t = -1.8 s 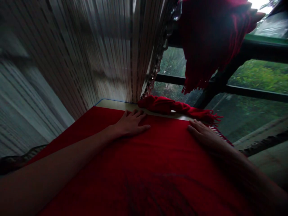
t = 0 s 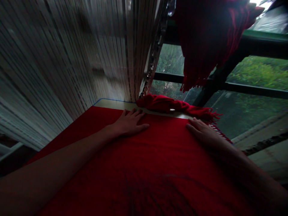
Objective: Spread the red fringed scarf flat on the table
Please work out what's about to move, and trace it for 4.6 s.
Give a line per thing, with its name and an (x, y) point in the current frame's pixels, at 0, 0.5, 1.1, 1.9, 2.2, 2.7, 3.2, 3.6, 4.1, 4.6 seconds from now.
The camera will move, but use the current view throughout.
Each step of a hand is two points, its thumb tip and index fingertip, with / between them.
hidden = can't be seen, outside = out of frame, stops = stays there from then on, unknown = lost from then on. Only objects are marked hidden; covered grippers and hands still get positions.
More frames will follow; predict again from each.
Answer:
right hand: (187, 125)/(188, 119) (191, 123)/(194, 119) (187, 125)/(186, 119) (189, 125)/(189, 119) stops

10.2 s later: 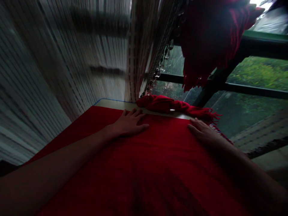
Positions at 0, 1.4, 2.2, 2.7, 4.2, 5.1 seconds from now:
left hand: (150, 125)/(147, 114) (173, 134)/(166, 121) (173, 133)/(166, 120) (172, 133)/(164, 118) unknown

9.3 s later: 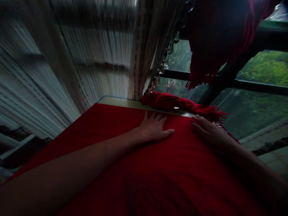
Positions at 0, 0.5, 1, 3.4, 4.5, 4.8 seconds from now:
right hand: (193, 124)/(191, 117) (193, 124)/(192, 116) (192, 125)/(191, 119) (199, 123)/(199, 119) (197, 124)/(197, 119) (198, 123)/(197, 118)

